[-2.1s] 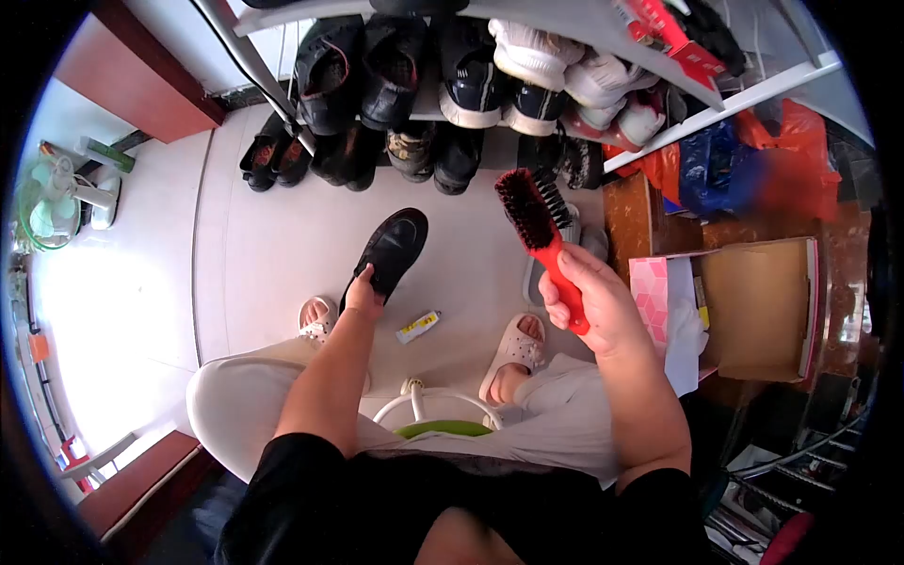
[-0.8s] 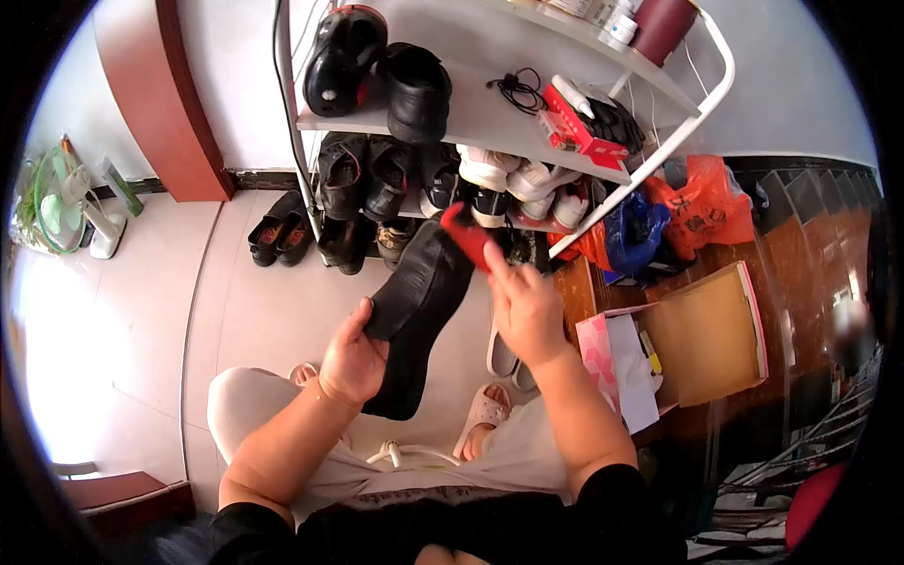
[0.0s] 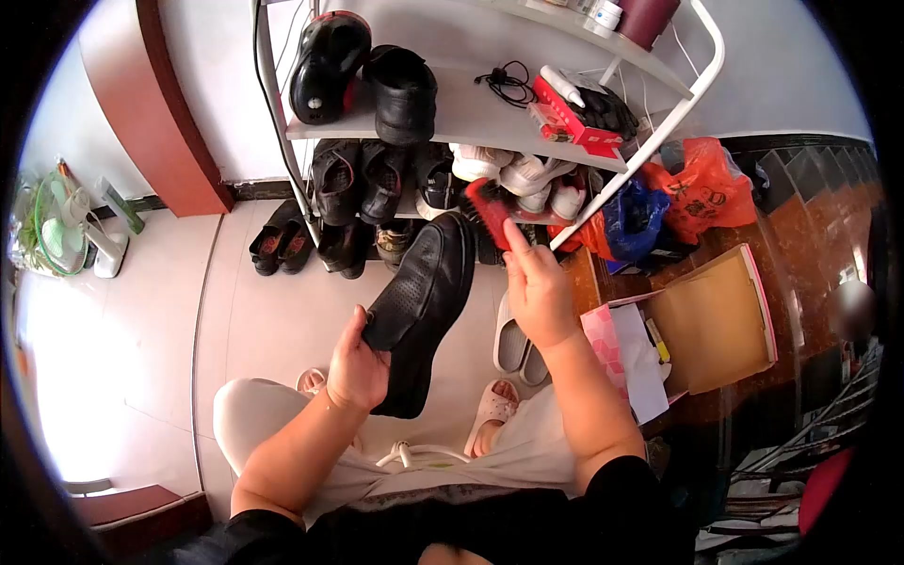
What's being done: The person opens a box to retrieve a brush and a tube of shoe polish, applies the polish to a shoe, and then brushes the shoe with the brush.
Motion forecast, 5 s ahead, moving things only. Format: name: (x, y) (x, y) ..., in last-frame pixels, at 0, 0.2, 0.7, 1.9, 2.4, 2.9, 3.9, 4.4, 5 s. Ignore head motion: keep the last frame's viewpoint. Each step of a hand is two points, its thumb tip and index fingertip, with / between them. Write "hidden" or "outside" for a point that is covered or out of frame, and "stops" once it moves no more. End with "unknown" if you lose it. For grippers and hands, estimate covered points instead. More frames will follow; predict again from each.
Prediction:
black leather loafer: (420, 308) (421, 305) (399, 301) (375, 322) (396, 305) (397, 301) (385, 317) (383, 311) (373, 329)
red shoe brush: (500, 226) (495, 230) (416, 304) (400, 314) (473, 242) (486, 230) (413, 293) (416, 275) (399, 322)
left hand: (362, 307)/(400, 301) (361, 309)/(404, 303) (349, 300)/(395, 284) (429, 369)/(419, 318) (391, 336)/(405, 294) (317, 302)/(387, 286) (319, 292)/(391, 288) (308, 296)/(381, 279) (418, 365)/(416, 330)
right hand: (506, 262)/(503, 226) (504, 267)/(504, 232) (462, 321)/(443, 288) (444, 335)/(421, 304) (486, 277)/(483, 242) (494, 260)/(494, 225) (445, 325)/(429, 291) (444, 316)/(427, 281) (441, 332)/(424, 303)

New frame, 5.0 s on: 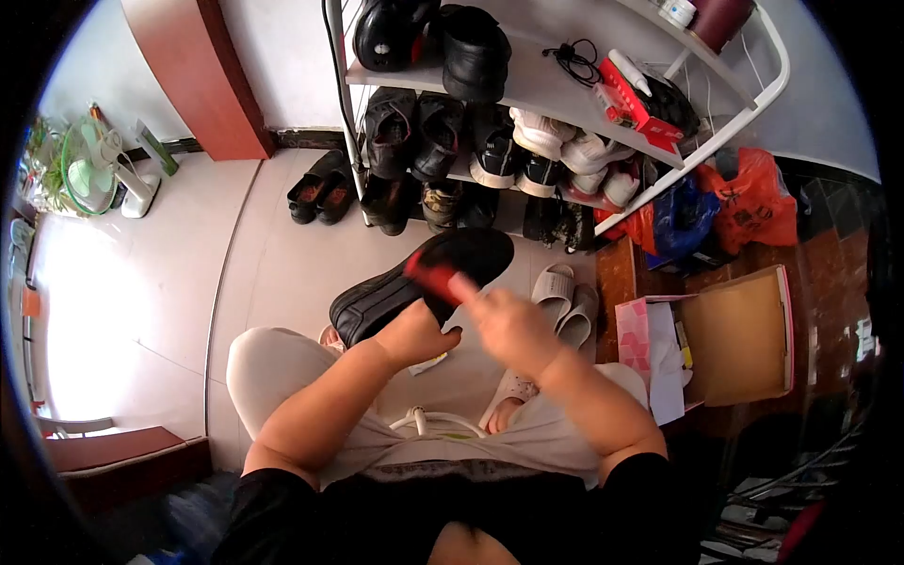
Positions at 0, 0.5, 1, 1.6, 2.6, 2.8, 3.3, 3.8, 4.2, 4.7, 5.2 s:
black leather loafer: (417, 287) (420, 277) (448, 276) (441, 280) (452, 306) (451, 310) (447, 303) (455, 311) (394, 237) (427, 283) (427, 278)
red shoe brush: (446, 282) (516, 235) (498, 245) (543, 214) hidden hidden (440, 253) (436, 259) (474, 277) (471, 253) (456, 243)
left hand: (459, 330)/(462, 294) (455, 331)/(454, 289) (444, 296)/(456, 270) (462, 325)/(465, 298) (456, 386)/(451, 348) (450, 300)/(452, 294) (407, 272)/(432, 254) (392, 259)/(433, 256) (324, 223)/(365, 205) (374, 248)/(413, 239) (392, 260)/(426, 251)
right hand: (488, 299)/(475, 266) (511, 285)/(500, 249) (520, 279)/(516, 241) (551, 236)/(543, 221) (470, 271)/(455, 260) (468, 266)/(462, 252) (471, 291)/(459, 258) (465, 295)/(452, 261) (496, 314)/(485, 280) (489, 285)/(481, 247) (475, 291)/(460, 250)

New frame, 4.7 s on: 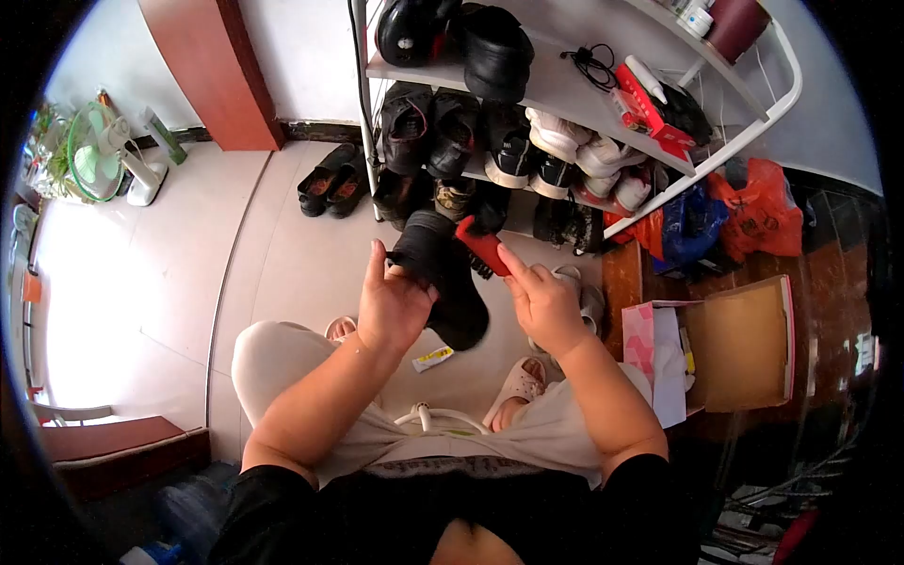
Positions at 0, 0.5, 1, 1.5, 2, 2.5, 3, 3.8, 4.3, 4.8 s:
black leather loafer: (444, 280) (443, 275) (433, 266) (413, 278) (416, 271) (469, 290) (495, 287) (437, 287) (437, 296) (441, 303)
red shoe brush: (489, 251) (473, 241) (481, 257) (491, 255) (478, 293) (511, 273) (511, 198) (464, 273) (499, 245) (509, 250)
left hand: (391, 243)/(430, 236) (408, 255)/(442, 248) (438, 270)/(453, 271) (464, 317)/(458, 312) (469, 335)/(471, 324) (473, 378)/(470, 370) (461, 393)/(462, 384) (478, 255)/(484, 240) (479, 266)/(486, 251) (486, 273)/(490, 254)
right hand: (505, 284)/(500, 246) (490, 290)/(478, 248) (511, 288)/(504, 250) (508, 295)/(495, 259) (514, 310)/(497, 283) (517, 239)/(492, 258) (534, 232)/(512, 234) (495, 292)/(479, 263) (510, 278)/(496, 247) (518, 278)/(508, 253)

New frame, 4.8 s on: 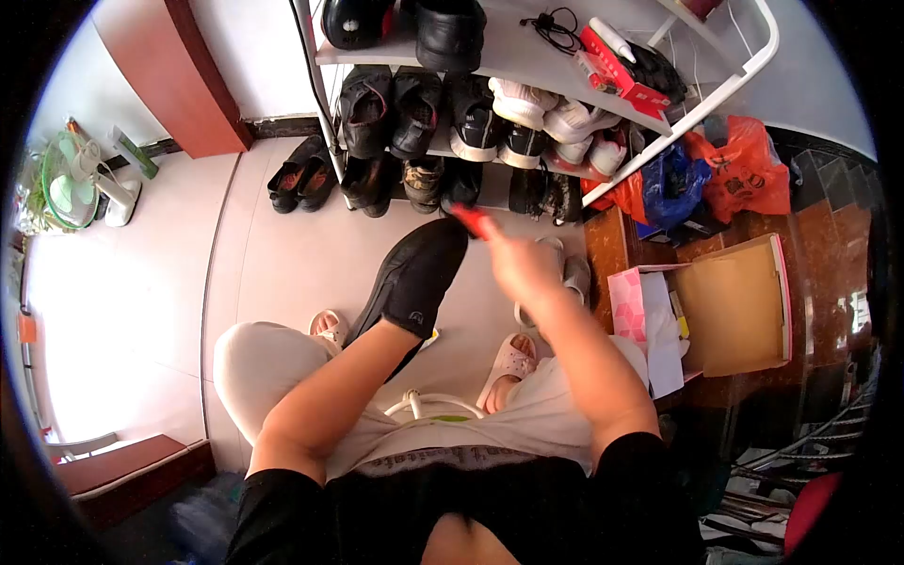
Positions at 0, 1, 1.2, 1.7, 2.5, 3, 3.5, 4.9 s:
black leather loafer: (412, 287) (416, 287) (412, 296) (370, 279) (351, 273) (314, 253) (340, 260) (381, 265)
red shoe brush: (479, 225) (498, 187) (424, 264) (408, 311) (420, 311) (411, 296) (437, 248) (496, 192)
left hand: (455, 251)/(458, 231) (448, 246)/(453, 216) (434, 279)/(439, 257) (400, 269)/(399, 252) (403, 253)/(396, 235) (376, 242)/(363, 227) (380, 246)/(362, 235) (405, 245)/(407, 217)
right hand: (491, 253)/(479, 228) (508, 222)/(500, 189) (456, 283)/(438, 249) (445, 335)/(418, 304) (464, 325)/(435, 301) (451, 319)/(444, 304) (468, 280)/(446, 243) (504, 204)/(487, 190)

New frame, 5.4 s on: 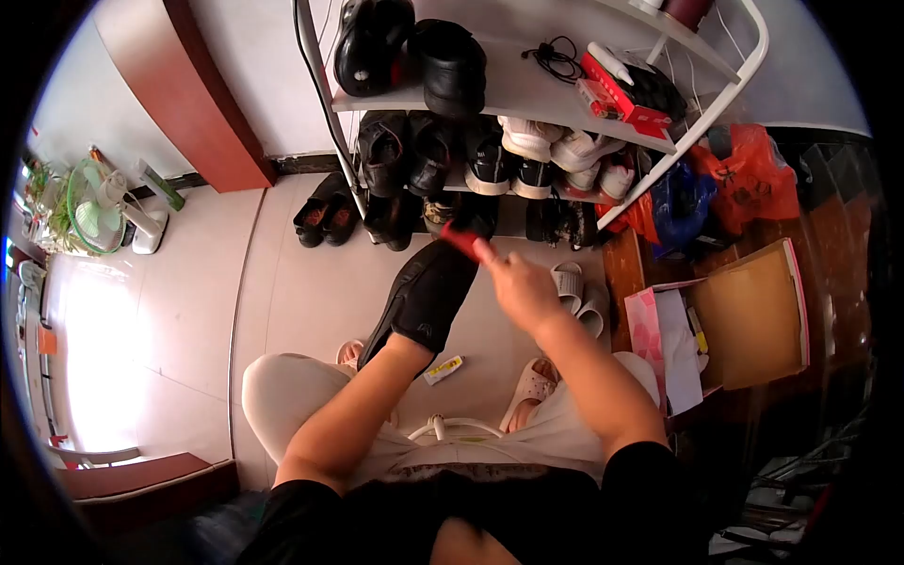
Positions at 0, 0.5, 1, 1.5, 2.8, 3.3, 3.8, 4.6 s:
black leather loafer: (424, 299) (437, 300) (430, 293) (421, 295) (528, 87) (517, 99) (534, 100) (534, 100)
red shoe brush: (473, 246) (457, 262) (448, 285) (474, 269) (626, 195) (589, 187) (604, 185) (652, 213)
left hand: (461, 279)/(471, 256) (473, 282)/(481, 264) (462, 263)/(468, 237) (442, 260)/(437, 229) (530, 59)/(522, 55) (514, 86)/(503, 83) (476, 51)/(449, 48) (443, 38)/(447, 34)
right hand: (490, 288)/(466, 260) (485, 293)/(461, 268) (496, 295)/(474, 263) (467, 306)/(485, 287) (612, 218)/(616, 215) (565, 209)/(581, 202) (584, 207)/(594, 203) (641, 219)/(634, 222)

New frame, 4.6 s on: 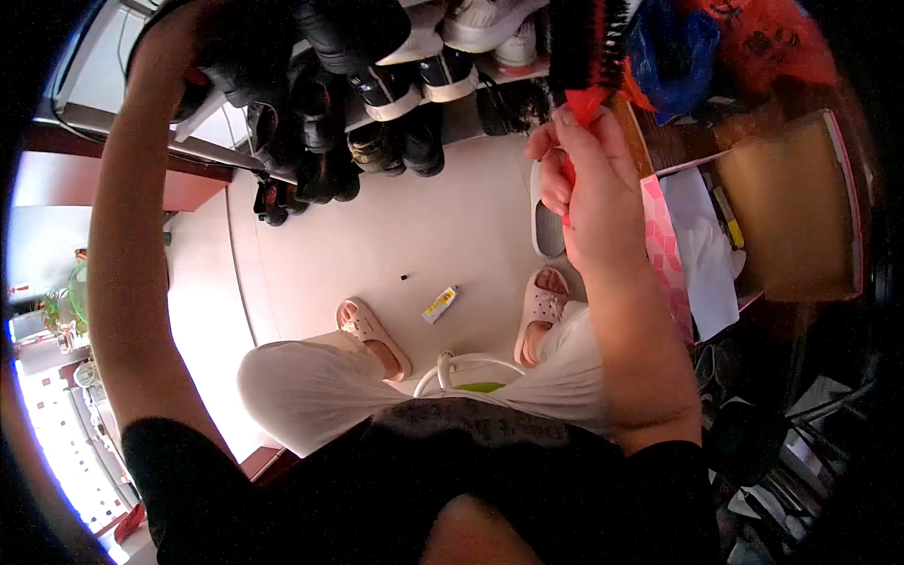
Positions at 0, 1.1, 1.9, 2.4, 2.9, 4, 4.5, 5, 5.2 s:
red shoe brush: (585, 96) (470, 193) (385, 277) (387, 269) (393, 270) (423, 209) (439, 189) (442, 175) (440, 178)
yellow and white shoe polish tube: (441, 304) (431, 253) (318, 313) (322, 305) (322, 301) (442, 304) (436, 319) stops
black leather loafer: (247, 49) (230, 51) (230, 51) (230, 51) (230, 51) (230, 51) (230, 51) (252, 25) (211, 48)
left hand: (199, 23)/(212, 8) (438, 242)/(443, 243) (336, 298)/(345, 298) (337, 290)/(346, 295) (340, 289)/(346, 292) (434, 292)/(433, 281) (160, 34)/(180, 20) (206, 8)/outside (177, 111)/(187, 71)
right hand: (561, 115)/(554, 119) (476, 203)/(457, 204) (402, 287)/(401, 299) (404, 280)/(402, 291) (411, 279)/(410, 292) (436, 217)/(426, 236) (458, 203)/(429, 206) stops

